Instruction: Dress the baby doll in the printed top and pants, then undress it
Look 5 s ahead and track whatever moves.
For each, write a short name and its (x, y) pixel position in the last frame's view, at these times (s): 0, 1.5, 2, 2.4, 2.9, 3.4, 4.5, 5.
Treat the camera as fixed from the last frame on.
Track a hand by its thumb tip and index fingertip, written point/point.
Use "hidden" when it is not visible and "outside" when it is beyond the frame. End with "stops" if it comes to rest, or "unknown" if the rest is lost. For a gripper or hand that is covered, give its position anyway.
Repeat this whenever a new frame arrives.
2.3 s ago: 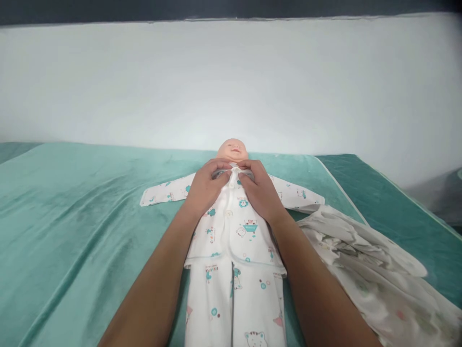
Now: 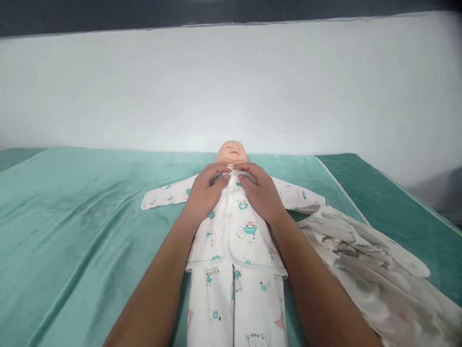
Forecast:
printed baby top: (234, 222) (234, 227) (233, 226) (233, 227) (232, 228) (233, 232) (191, 220) (185, 214)
left hand: (228, 177)/(234, 174) (228, 197)/(227, 195) (227, 190)/(229, 194) (233, 192)/(234, 188) (227, 214)/(224, 219) (230, 210)/(225, 216) (196, 183)/(199, 177) (181, 184)/(184, 185)
right hand: (243, 178)/(234, 171) (231, 182)/(233, 197) (234, 183)/(231, 193) (238, 177)/(239, 189) (236, 179)/(243, 192) (220, 192)/(222, 199) (261, 174)/(253, 172) (252, 170)/(241, 165)

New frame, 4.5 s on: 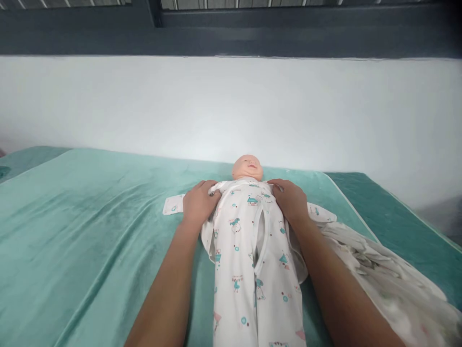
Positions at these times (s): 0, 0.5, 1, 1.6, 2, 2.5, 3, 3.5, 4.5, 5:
baby doll: (248, 177) (248, 177) (248, 177) (254, 173) (255, 176) (269, 170) (257, 179) (255, 180) (245, 178) (227, 164)
printed baby top: (209, 227) (205, 221) (205, 227) (209, 230) (209, 233) (214, 238) (211, 241) (208, 239) (293, 237) (284, 230)
left hand: (216, 191)/(218, 185) (201, 191)/(202, 192) (203, 190)/(204, 197) (195, 190)/(197, 197) (196, 190)/(197, 198) (192, 194)/(196, 191) (207, 197)/(207, 196) (208, 199)/(212, 186) (280, 209)/(284, 202) (260, 189)/(266, 185)
right hand: (276, 188)/(267, 185) (272, 184)/(261, 178) (213, 198)/(212, 195) (221, 200)/(221, 199) (215, 199)/(210, 197) (225, 188)/(225, 190) (216, 194)/(214, 192) (286, 201)/(277, 190) (297, 194)/(289, 189) (301, 195)/(292, 190)

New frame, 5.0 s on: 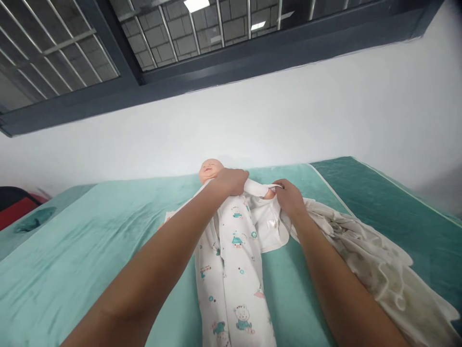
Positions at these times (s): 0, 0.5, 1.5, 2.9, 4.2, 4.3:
baby doll: (212, 174) (204, 178) (222, 228) stops
printed baby pants: (230, 265) (230, 265) (230, 265) (226, 278) (229, 271) (229, 274)
left hand: (238, 191)/(244, 187) (233, 192)/(239, 188) (213, 196)/(217, 191) (211, 208)/(211, 207) (211, 220)/(208, 220) (209, 222)/(206, 223)
right hand: (278, 190)/(272, 187) (278, 185)/(275, 185) (263, 190)/(263, 186) (246, 206)/(254, 217) (246, 223)/(247, 221) (250, 225)/(250, 227)

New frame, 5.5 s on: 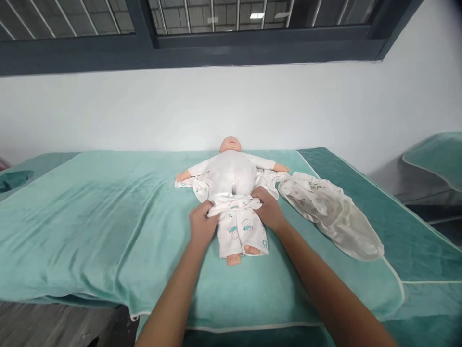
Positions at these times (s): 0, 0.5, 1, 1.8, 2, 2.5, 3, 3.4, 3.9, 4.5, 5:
printed baby pants: (238, 222) (242, 217) (243, 221) (246, 229) (249, 233) (245, 261) (253, 337) (249, 283) (257, 260) (244, 218) (225, 209)
left hand: (217, 210)/(212, 218) (256, 257)/(246, 226) (247, 241)/(239, 218) (238, 248)/(232, 230) (239, 250)/(233, 238) (232, 263)/(230, 249) unknown
right hand: (251, 203)/(254, 203) (254, 206)/(256, 205) (253, 244)/(257, 237) (250, 247)/(261, 237) (256, 251)/(268, 242) (278, 268)/(296, 264) (265, 308)/(336, 275) (290, 331)/(336, 301) unknown

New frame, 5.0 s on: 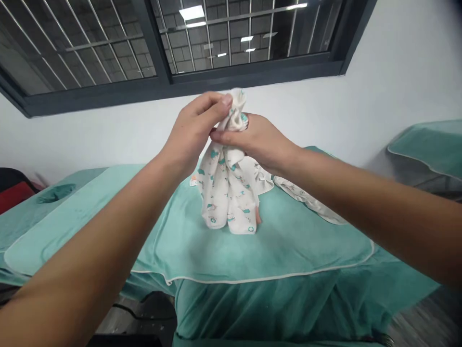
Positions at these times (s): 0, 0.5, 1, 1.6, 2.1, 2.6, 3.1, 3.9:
baby doll: (248, 172) (248, 172) (248, 172) (232, 163) (189, 159) (165, 169) (169, 172) (169, 172)
printed baby top: (263, 179) (263, 179) (263, 179) (263, 179) (263, 179) (263, 179) (263, 179) (244, 152)
printed baby pants: (230, 173) (227, 176) (210, 209) (197, 213) (197, 213) (197, 213) (197, 213) (230, 181)
left hand: (232, 101)/(229, 109) (236, 152)/(229, 146) (216, 183)/(210, 182) (233, 165)/(234, 169) (190, 157)/(194, 163) (162, 172)/(166, 179) (169, 177)/(166, 174) (224, 167)/(230, 165)
right hand: (212, 132)/(220, 134) (240, 153)/(241, 152) (236, 175)/(236, 174) (233, 150)/(239, 152) (202, 148)/(205, 150) (172, 156)/(172, 155) (207, 155)/(214, 162) (233, 158)/(234, 161)

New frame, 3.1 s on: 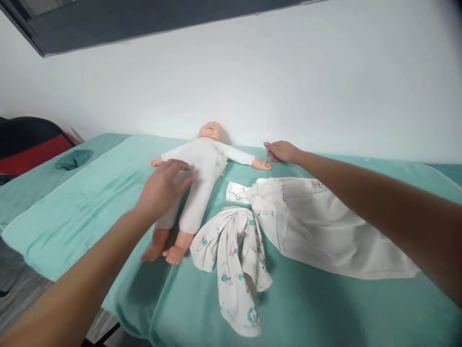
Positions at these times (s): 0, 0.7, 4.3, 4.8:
printed baby top: (325, 227) outside hidden hidden
printed baby pants: (235, 255) (369, 271) hidden hidden
left hand: (197, 183)/(193, 172) (372, 231)/(388, 226) unknown
right hand: (262, 144)/(269, 158) outside/(441, 232) unknown

